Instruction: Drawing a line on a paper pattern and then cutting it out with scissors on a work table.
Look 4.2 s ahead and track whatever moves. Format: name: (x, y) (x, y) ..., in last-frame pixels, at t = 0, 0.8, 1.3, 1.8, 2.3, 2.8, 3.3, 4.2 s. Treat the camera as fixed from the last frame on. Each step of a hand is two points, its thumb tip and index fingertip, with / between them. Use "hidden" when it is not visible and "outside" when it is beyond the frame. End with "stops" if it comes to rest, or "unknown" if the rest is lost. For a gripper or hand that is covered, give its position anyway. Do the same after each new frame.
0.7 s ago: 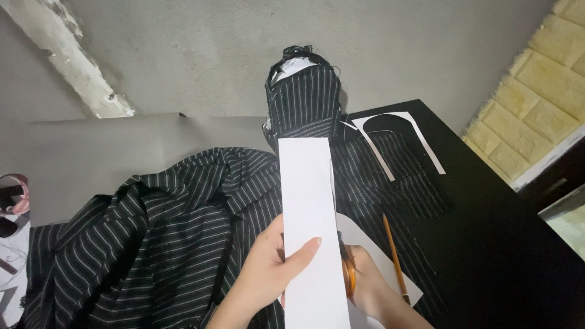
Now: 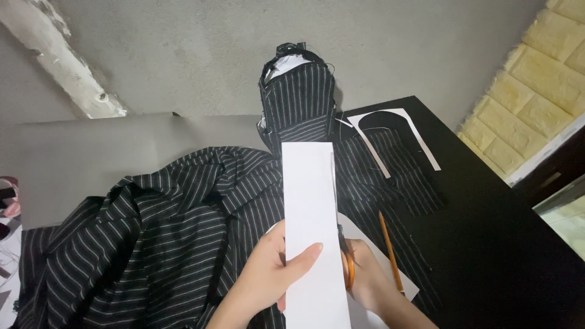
wide white paper strip: (313, 236) (326, 242) (282, 222) (228, 202) (248, 201) (255, 200) (298, 244) (296, 219)
orange-handled scissors: (345, 251) (356, 248) (347, 220) (348, 219) (359, 206) (347, 209) (380, 196) hidden
thin white paper offcut: hidden (350, 177) (321, 184) (321, 184) (321, 184) (321, 184) (321, 184) (214, 184)
left hand: (318, 248)/(316, 235) (333, 261)/(331, 233) (268, 215)/(272, 206) (170, 191)/(170, 174) (146, 191)/(155, 176) (205, 193)/(193, 172) (274, 218)/(235, 179) (238, 218)/(233, 210)
right hand: (322, 255)/(328, 270) (340, 241)/(337, 249) (326, 216)/(335, 246) (320, 245)/(328, 260) (332, 231)/(336, 228) (319, 232)/(326, 226) (357, 212)/(379, 227) (363, 187)/(372, 193)

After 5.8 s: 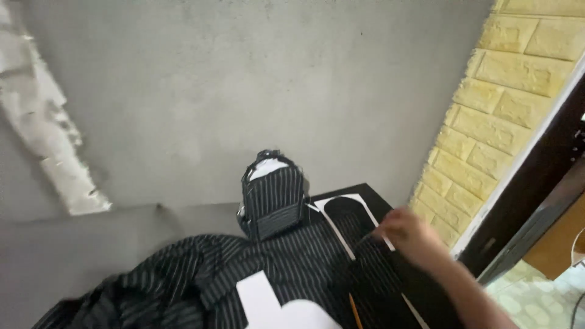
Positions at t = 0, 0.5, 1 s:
thin white paper offcut: (367, 238) (358, 202) (354, 215)
right hand: (379, 234)/(379, 236) (363, 206)/(361, 201) outside

